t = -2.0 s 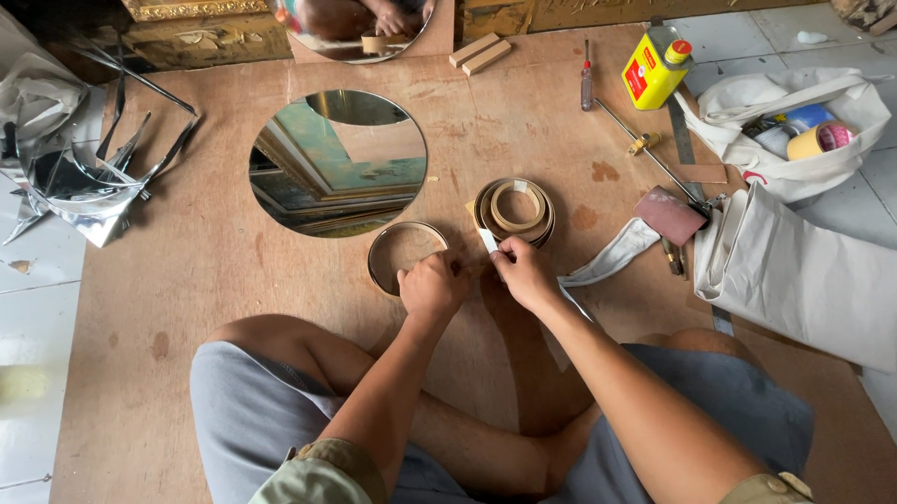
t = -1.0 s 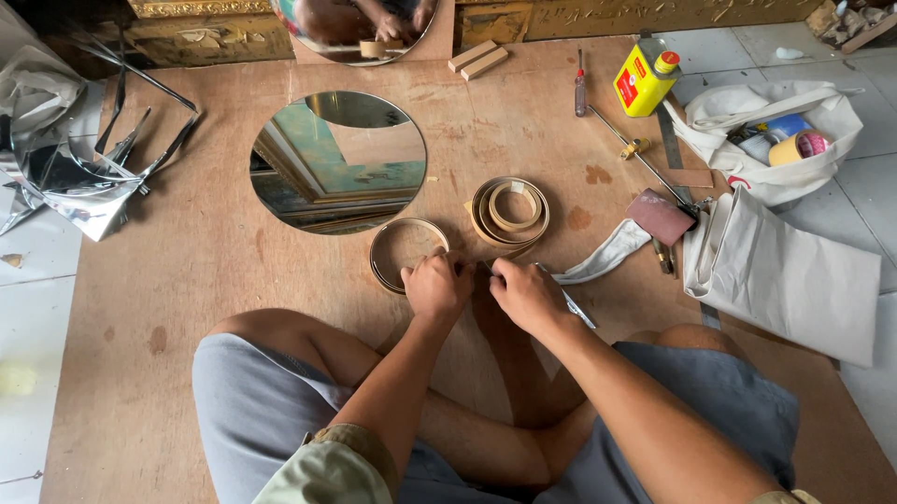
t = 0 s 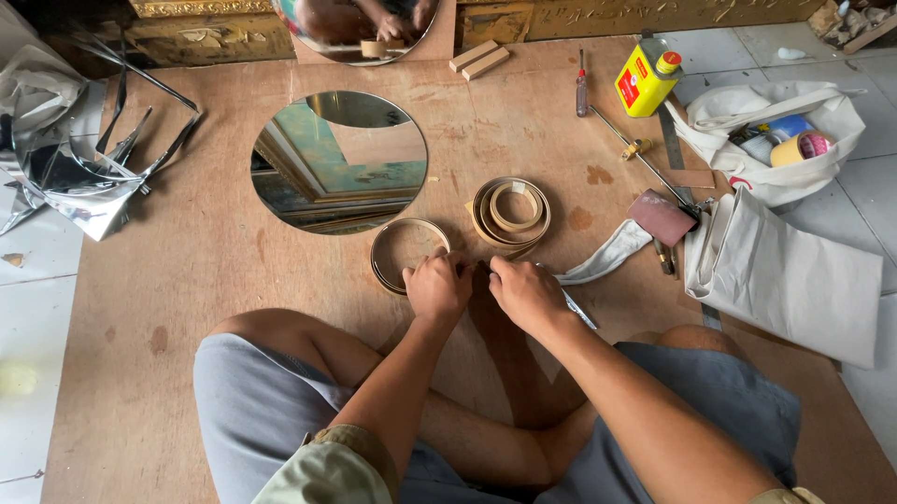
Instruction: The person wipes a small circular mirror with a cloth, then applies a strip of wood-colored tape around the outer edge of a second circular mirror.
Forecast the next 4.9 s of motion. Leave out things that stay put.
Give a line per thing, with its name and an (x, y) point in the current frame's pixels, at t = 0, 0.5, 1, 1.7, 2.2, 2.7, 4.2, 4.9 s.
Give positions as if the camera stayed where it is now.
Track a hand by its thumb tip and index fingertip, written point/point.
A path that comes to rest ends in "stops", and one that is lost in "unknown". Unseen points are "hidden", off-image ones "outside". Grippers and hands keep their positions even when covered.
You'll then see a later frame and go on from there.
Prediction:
loosely coiled wood-colored tape strip: (411, 256) (412, 251) (413, 250) (420, 250) (423, 251) (419, 251) (456, 219) (465, 251)
small metal cutter blade: (485, 266) hidden hidden hidden hidden hidden (540, 217) (532, 203)
left hand: (467, 273)/(464, 272) (470, 274)/(466, 271) (466, 273)/(468, 272) (465, 275)/(465, 270) (465, 282)/(471, 274) (471, 271)/(468, 266) (481, 234)/(480, 236) (439, 223)/(453, 232)
right hand: (495, 277)/(497, 281) (498, 276)/(495, 278) (493, 269)/(491, 281) (496, 277)/(487, 275) (487, 265)/(481, 263) (495, 282)/(485, 275) (531, 219)/(536, 227) (521, 218)/(531, 200)

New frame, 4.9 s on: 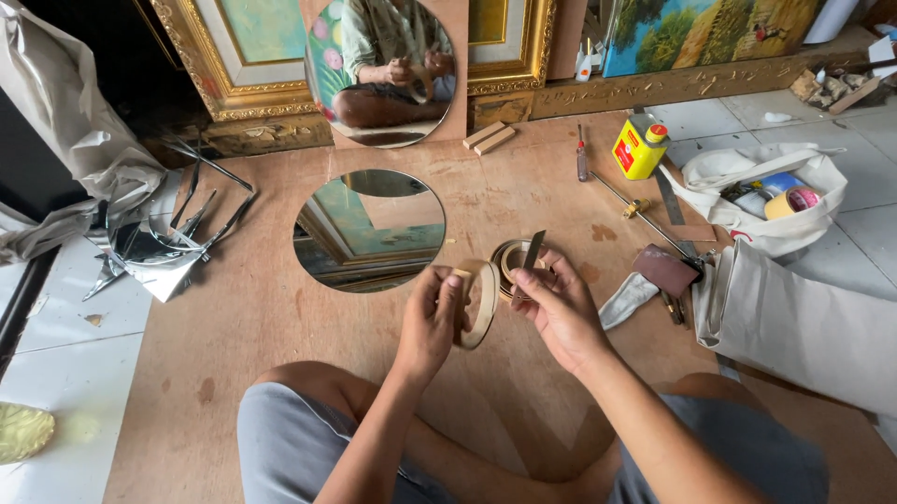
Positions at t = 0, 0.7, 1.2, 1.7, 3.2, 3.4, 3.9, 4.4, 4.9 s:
loosely coiled wood-colored tape strip: (474, 302) (501, 276) (493, 354) (465, 371) (454, 375) (454, 375) (457, 374) (457, 375) (463, 363)
small metal cutter blade: (530, 259) (535, 252) (532, 253) (509, 289) (480, 309) (480, 309) (488, 308) (496, 307) (505, 305)
left hand: (450, 278)/(463, 286) (498, 274)/(492, 274) (495, 297)/(496, 283) (468, 320)/(464, 319) (470, 315)/(467, 310) (469, 315)/(468, 311) (470, 314)/(468, 310) (471, 315)/(468, 312) (461, 307)/(461, 303)
right hand: (520, 272)/(530, 257) (534, 266)/(527, 267) (545, 262)/(534, 265) (513, 303)/(518, 293) (488, 320)/(485, 311) (488, 319)/(485, 312) (488, 321)/(485, 318) (490, 324)/(487, 319) (506, 315)/(509, 307)

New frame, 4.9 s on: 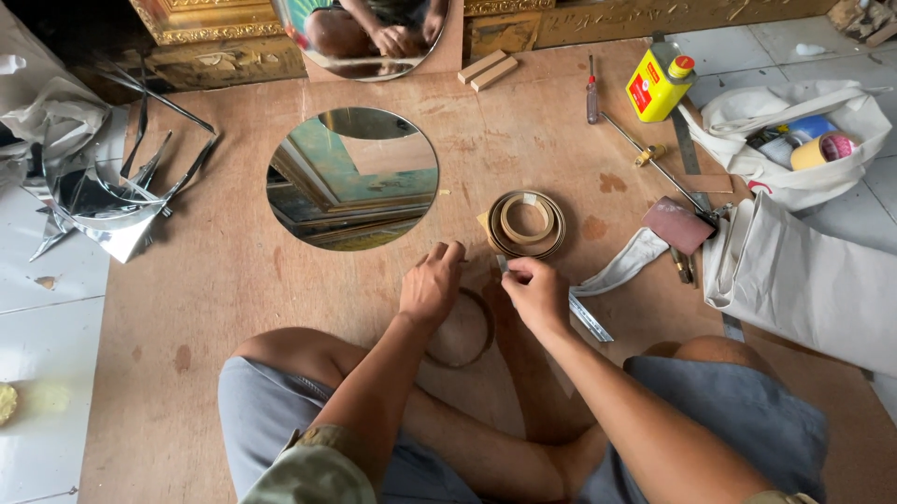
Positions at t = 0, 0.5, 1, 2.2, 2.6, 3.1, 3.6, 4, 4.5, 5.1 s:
loosely coiled wood-colored tape strip: (458, 328) (475, 252) (425, 247) (422, 240) (422, 239) (422, 240) (435, 245) (484, 365) (478, 344) (479, 343)
small metal cutter blade: (503, 265) (503, 253) (494, 273) (487, 288) (492, 283) (487, 287) (516, 260) (514, 255) (484, 269) (479, 270)
left hand: (457, 268)/(457, 264) (465, 254)/(458, 246) (474, 277)/(474, 280) (471, 281)/(469, 278) (469, 282)/(469, 279) (469, 281)/(468, 279) (489, 296)/(483, 286) (493, 294)/(487, 282) (464, 270)/(459, 269) (464, 271)/(457, 272)
right hand: (505, 275)/(508, 266) (502, 253)/(502, 243) (499, 283)/(499, 269) (490, 295)/(489, 289) (494, 289)/(495, 280) (489, 299)/(485, 290) (515, 257)/(517, 243) (513, 247)/(516, 234) (487, 282)/(489, 268) (480, 273)/(479, 266)

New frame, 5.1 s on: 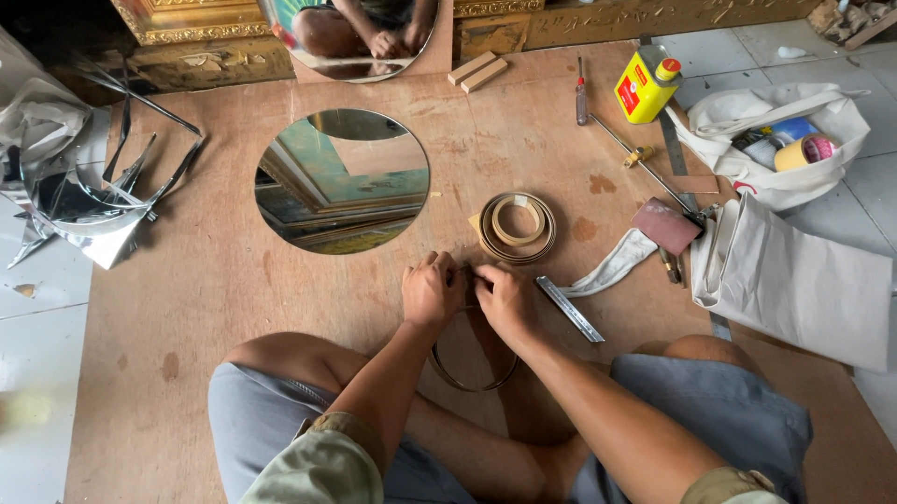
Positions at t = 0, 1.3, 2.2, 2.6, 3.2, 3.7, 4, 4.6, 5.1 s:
loosely coiled wood-colored tape strip: (474, 347) (476, 345) (356, 226) (382, 255) (384, 252) (398, 249) (464, 256) (464, 243) (454, 235)
large roll of wood-colored tape: (517, 227) (517, 227) (517, 227) (517, 227) (517, 227) (517, 227) (517, 227) (517, 227) (557, 187)
small metal cutter blade: (472, 274) (469, 270) (510, 255) (485, 277) (471, 277) (488, 299) (501, 303) stops
left hand: (458, 275)/(451, 277) (459, 273)/(451, 276) (470, 264)/(462, 259) (467, 288)/(459, 282) (455, 288)/(461, 283) (464, 262)/(467, 261) (478, 262)/(480, 260) (473, 267)/(469, 264) (462, 266)/(457, 262)
right hand: (474, 278)/(473, 271) (472, 277)/(471, 269) (511, 259)/(512, 243) (492, 289)/(489, 273) (481, 288)/(475, 278) (494, 294)/(496, 290) (501, 242)/(490, 236) (531, 227)/(530, 231) (534, 218)/(542, 213)

